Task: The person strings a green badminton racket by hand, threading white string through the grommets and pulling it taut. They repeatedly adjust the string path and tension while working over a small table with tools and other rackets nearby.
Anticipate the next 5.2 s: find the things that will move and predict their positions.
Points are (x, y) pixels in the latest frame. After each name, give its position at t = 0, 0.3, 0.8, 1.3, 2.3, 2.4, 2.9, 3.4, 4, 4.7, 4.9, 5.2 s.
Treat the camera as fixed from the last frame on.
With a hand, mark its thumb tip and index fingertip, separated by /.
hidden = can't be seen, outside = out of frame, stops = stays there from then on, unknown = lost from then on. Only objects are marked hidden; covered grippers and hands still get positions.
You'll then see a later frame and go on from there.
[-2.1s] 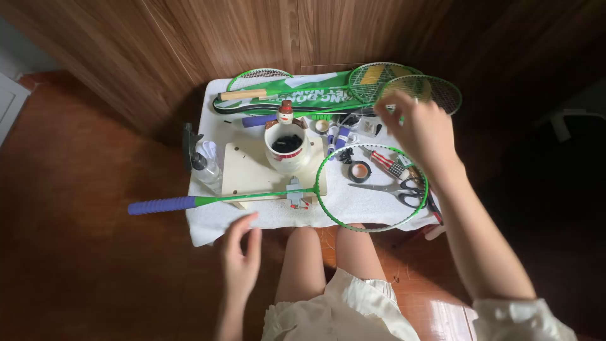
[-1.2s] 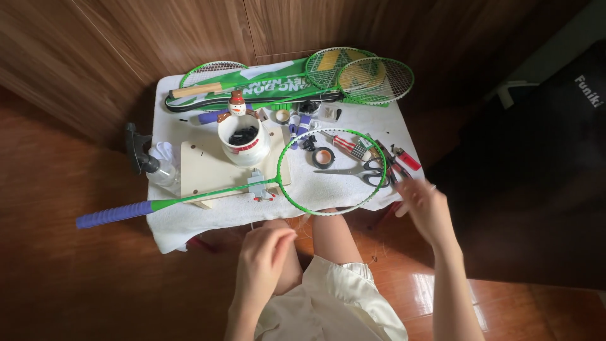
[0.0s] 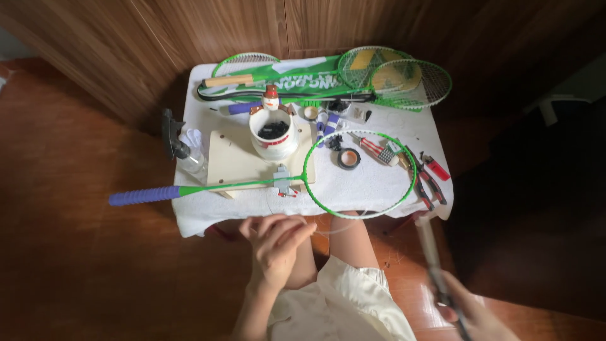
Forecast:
black-handled scissors: (437, 279) (380, 255) (374, 246) (370, 241) (452, 150) (436, 144) (414, 132) stops
white racket string: (327, 231) (321, 232) (321, 237) (339, 244) (323, 232) (313, 224) (279, 212) (310, 126) (267, 131) (346, 217) (382, 295) (408, 220)
left hand: (302, 227)/(310, 225) (296, 227)/(302, 223) (294, 234)/(303, 228) (323, 252)/(330, 240) (306, 246)/(305, 240) (293, 245)/(291, 240) (278, 231)/(273, 225) (275, 125)/(272, 130) (147, 103)/(149, 106) (324, 238)/(322, 231) (407, 304)/(403, 298) (315, 278)/(312, 279)
right hand: (442, 304)/(436, 278) (385, 290)/(378, 275) (375, 279)/(373, 267) (362, 273)/(359, 262) (445, 164)/(468, 153) (437, 160)/(454, 146) (424, 144)/(430, 131) (338, 167)/(327, 137) (370, 171)/(361, 149) (331, 239)/(298, 215) (307, 252)/(275, 208) (470, 140)/(504, 93)

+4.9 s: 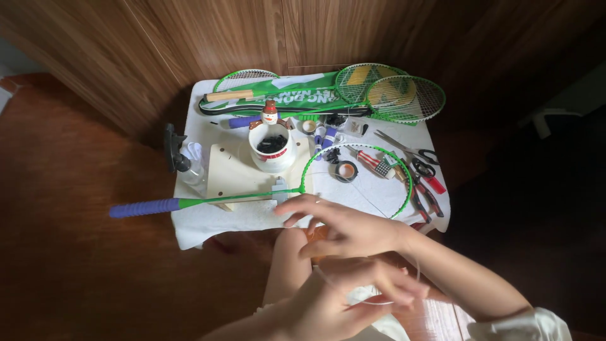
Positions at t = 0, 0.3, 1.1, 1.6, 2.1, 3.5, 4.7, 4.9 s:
white racket string: (379, 301) (403, 229) (417, 264) (399, 227) (377, 237) (325, 235) (329, 167) (341, 112)
left hand: (403, 309)/(399, 303) (313, 286)/(310, 286) (344, 239)/(342, 240) (386, 281)/(388, 279) (374, 279)/(372, 277) (352, 260)/(358, 261) (353, 266)/(360, 264) (358, 268)/(363, 267)
right hand: (306, 259)/(276, 216) (461, 152)/(492, 109) (440, 234)/(425, 232) (388, 181)/(388, 170) (390, 160)/(379, 154) (292, 104)/(295, 107) unknown

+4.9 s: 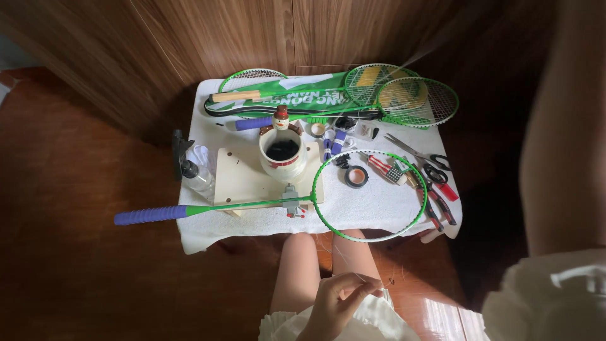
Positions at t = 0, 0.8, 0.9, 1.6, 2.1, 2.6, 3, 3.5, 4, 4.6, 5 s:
white racket string: (355, 123) (396, 91) (418, 100) (446, 134) (439, 267) (452, 276) (420, 257) (398, 257) (363, 237) (396, 191) (391, 193)
left hand: (372, 289)/(378, 287) (358, 276)/(363, 273) (355, 276)/(362, 273) (326, 265)/(335, 263) (341, 334)/(351, 334) (404, 300)/(411, 298) (416, 280)/(419, 274) (392, 261)/(391, 246) (319, 234)/(324, 229) (297, 199)/(297, 198) (303, 201)/(296, 201)
right hand: (447, 5)/(445, 4) (526, 104)/(510, 98) (545, 106)/(526, 99) unknown

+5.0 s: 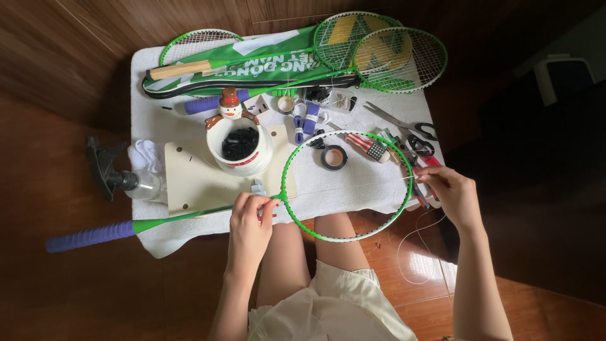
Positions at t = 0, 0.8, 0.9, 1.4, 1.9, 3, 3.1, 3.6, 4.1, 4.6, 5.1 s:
white racket string: (379, 182) (380, 181) (380, 181) (379, 182) (382, 176) (417, 185) (415, 183) (415, 176) (403, 170) (438, 253) (392, 263)
left hand: (275, 201)/(267, 203) (276, 203)/(268, 202) (276, 203)/(267, 203) (276, 204)/(267, 204) (282, 201)/(275, 200) (396, 180)/(392, 171) (396, 179)/(394, 172) (398, 176)/(395, 170) (395, 172)/(392, 173) (303, 203)/(301, 201) (268, 227)/(266, 222)
right hand: (424, 175)/(421, 169) (422, 175)/(420, 170) (422, 175)/(420, 170) (422, 175)/(420, 170) (421, 174)/(420, 164) (438, 172)/(436, 171) (431, 172)/(429, 172) (423, 173)/(423, 171) (407, 173)/(411, 164) (320, 198)/(320, 194) (306, 195)/(306, 191)

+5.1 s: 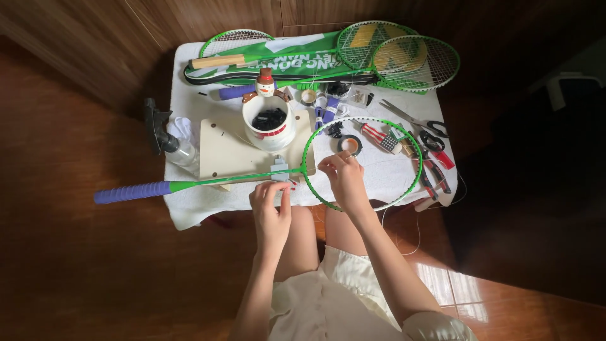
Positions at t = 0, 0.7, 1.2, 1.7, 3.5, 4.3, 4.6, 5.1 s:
white racket string: (398, 227) (403, 230) (323, 214) (244, 246) (315, 191) (267, 218) (210, 246) (265, 231)
left hand: (288, 190)/(287, 185) (300, 179)/(297, 177) (169, 217)/(162, 214) (91, 267)/(93, 264) unknown
right hand: (322, 169)/(322, 165) (313, 170)/(313, 170) (417, 200)/(419, 195) (471, 211)/(468, 207) (436, 206)/(431, 202) (458, 223)/(452, 218) (439, 216)/(434, 210) (429, 209)/(424, 204)

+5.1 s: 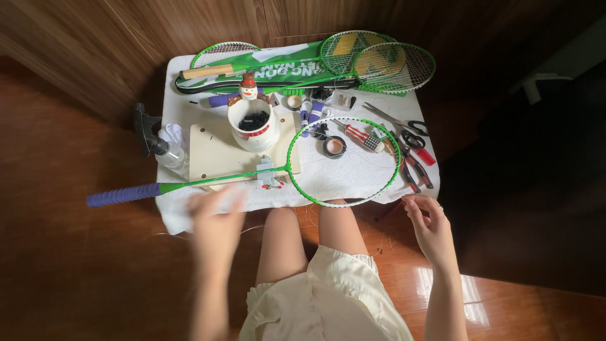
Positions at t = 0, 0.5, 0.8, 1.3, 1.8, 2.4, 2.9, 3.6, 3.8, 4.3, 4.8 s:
white racket string: (254, 227) (339, 174) (338, 161) (329, 166) (322, 167) (251, 214) (253, 212) (257, 209) (245, 210) (275, 200) (260, 202)
white ceramic snowman cup: (253, 123) (253, 123) (253, 123) (253, 123) (253, 123) (253, 123) (253, 123) (253, 123) (253, 123) (253, 123) (266, 127)
left hand: (238, 199)/(225, 190) (282, 177)/(273, 170) (281, 177)/(276, 174) (260, 183)/(257, 183) (240, 189)/(236, 189) (94, 226)/(86, 227) unknown
right hand: (410, 203)/(406, 199) (402, 171)/(407, 162) (398, 143)/(402, 141) (395, 145)/(399, 141) (396, 145)/(397, 143) (398, 147)/(400, 142) (393, 144)/(400, 133) (319, 221)/(317, 215) (312, 211)/(313, 203) (284, 125)/(289, 121) (285, 94)/(278, 95)

